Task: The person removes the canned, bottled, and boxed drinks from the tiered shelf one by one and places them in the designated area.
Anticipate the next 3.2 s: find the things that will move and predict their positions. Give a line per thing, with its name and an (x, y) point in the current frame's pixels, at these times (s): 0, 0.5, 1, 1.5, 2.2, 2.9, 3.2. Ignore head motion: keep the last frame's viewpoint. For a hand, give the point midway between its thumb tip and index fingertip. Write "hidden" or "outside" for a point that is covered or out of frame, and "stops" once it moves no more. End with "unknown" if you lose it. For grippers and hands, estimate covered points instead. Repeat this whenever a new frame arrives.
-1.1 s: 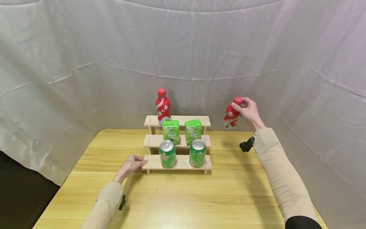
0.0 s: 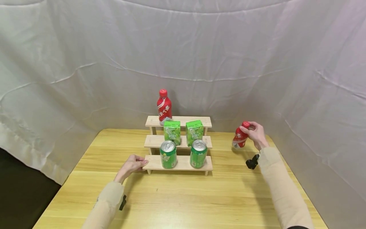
right hand: (243, 125) (244, 128) (243, 130) (244, 130) (241, 122) (226, 106) (213, 101)

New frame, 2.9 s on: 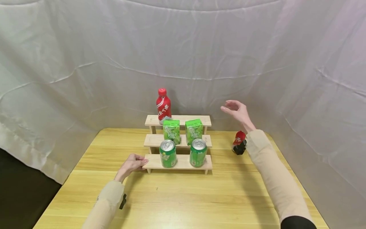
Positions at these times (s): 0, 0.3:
right hand: (226, 105) (212, 100)

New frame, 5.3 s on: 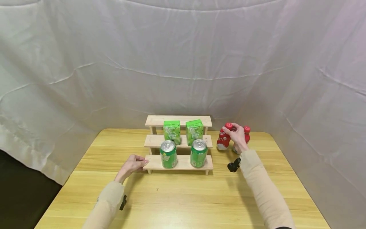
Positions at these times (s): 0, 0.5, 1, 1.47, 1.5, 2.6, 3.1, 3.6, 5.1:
green juice carton: (194, 132) (194, 132) (194, 132) (194, 132) (194, 132) (194, 132) (194, 132) (194, 133) (223, 134)
right hand: (226, 125) (227, 128) (226, 129) (226, 127) (226, 127) (203, 118) (196, 120) (195, 123) (229, 129)

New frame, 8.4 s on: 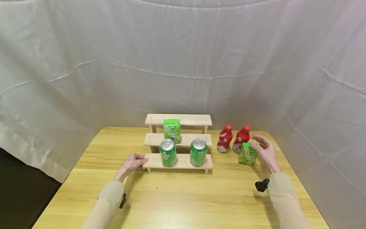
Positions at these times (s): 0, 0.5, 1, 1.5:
right hand: (254, 139) (238, 127) (207, 115) (183, 118)

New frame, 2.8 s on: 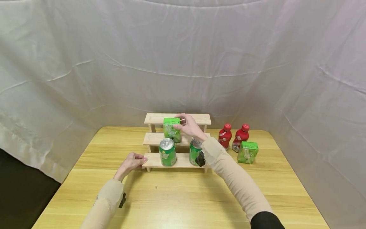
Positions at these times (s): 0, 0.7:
green juice carton: (172, 130) (181, 123)
right hand: (175, 122) (187, 117)

